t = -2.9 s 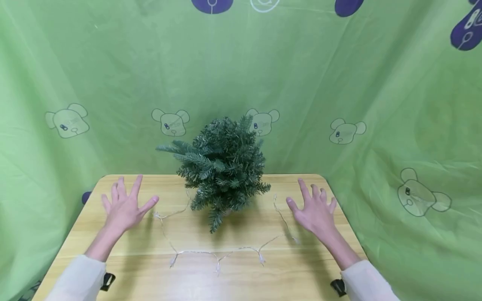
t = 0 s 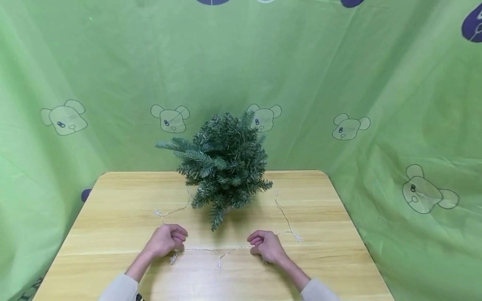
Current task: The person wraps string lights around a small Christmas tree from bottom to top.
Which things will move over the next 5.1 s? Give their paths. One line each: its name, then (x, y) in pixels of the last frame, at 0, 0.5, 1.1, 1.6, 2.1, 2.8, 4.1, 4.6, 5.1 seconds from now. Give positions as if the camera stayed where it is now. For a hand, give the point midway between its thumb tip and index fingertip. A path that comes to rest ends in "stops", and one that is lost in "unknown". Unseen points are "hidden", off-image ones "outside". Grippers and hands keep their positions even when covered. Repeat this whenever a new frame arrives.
white star string lights: (220, 250) (220, 250) (224, 244) (227, 242) (229, 236) (235, 228) (234, 232) (236, 221) (236, 195)
left hand: (197, 241) (193, 242) (192, 247) (194, 247) (195, 237) (198, 227) (190, 235) (173, 225) (160, 196)
right hand: (262, 245) (263, 247) (272, 238) (276, 235) (281, 231) (284, 221) (289, 228) (312, 216) (321, 197)

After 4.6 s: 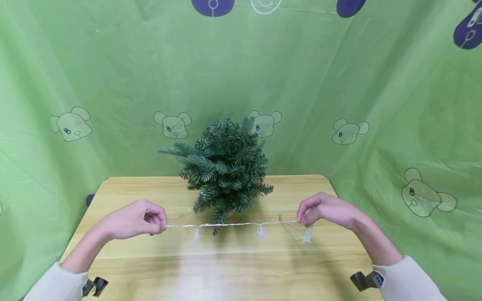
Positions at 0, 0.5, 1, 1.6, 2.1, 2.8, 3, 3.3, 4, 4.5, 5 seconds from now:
white star string lights: (237, 224) (237, 198) (240, 187) (251, 210) (265, 222) (283, 204) (285, 205) (285, 206) (290, 203) (288, 203) (291, 207)
left hand: (175, 229) (163, 200) (163, 179) (189, 203) (221, 228) (253, 203) (254, 203) (257, 201) (262, 196) (254, 194) (251, 197)
right hand: (312, 220) (320, 200) (322, 195) (331, 196) (332, 198) (338, 193) (340, 192) (339, 192) (343, 194) stops

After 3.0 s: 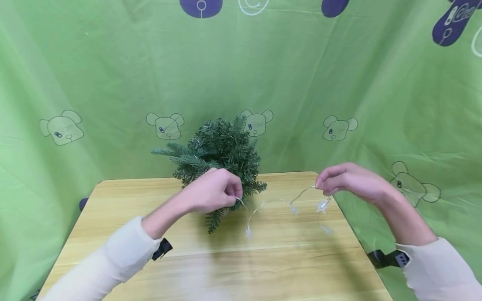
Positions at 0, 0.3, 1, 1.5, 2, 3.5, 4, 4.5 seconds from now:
white star string lights: (277, 201) (278, 201) (282, 199) (280, 198) (283, 202) (288, 198) (288, 207) (281, 208)
left hand: (247, 200) (250, 197) (255, 192) (247, 190) (243, 194) (258, 192) (257, 189) (265, 192)

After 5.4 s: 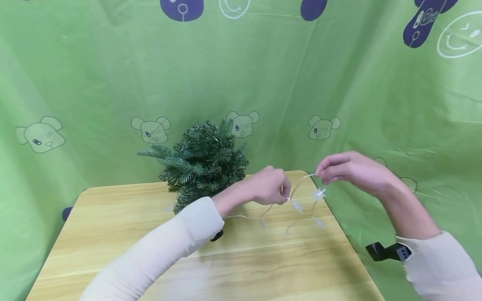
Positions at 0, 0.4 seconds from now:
white star string lights: (286, 201) (285, 176)
left hand: (295, 200) (305, 175)

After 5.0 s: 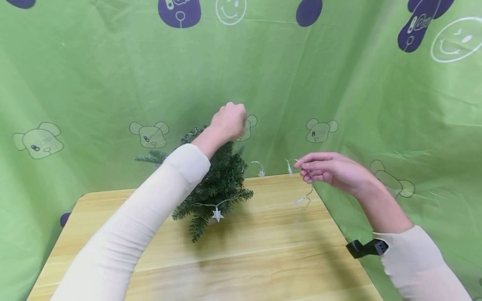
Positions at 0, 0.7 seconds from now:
left hand: (248, 128) (288, 162)

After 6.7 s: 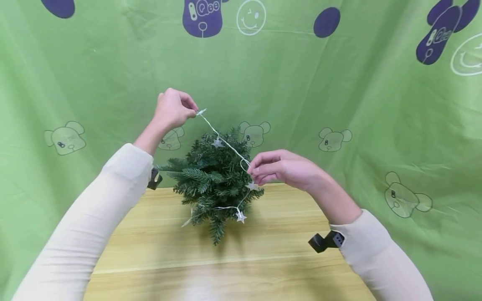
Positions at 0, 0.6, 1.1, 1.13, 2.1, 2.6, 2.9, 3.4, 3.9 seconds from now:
white star string lights: (233, 153) (237, 154) (232, 160) (231, 160) (224, 156) (221, 159) (219, 161) (208, 164) (219, 160)
left hand: (209, 113) (215, 108) (199, 122) (198, 123) (187, 124) (184, 128) (184, 135) (183, 143) (189, 156)
right hand: (263, 173) (262, 174) (256, 176) (256, 176) (245, 163) (242, 165) (239, 168) (229, 170) (252, 165)

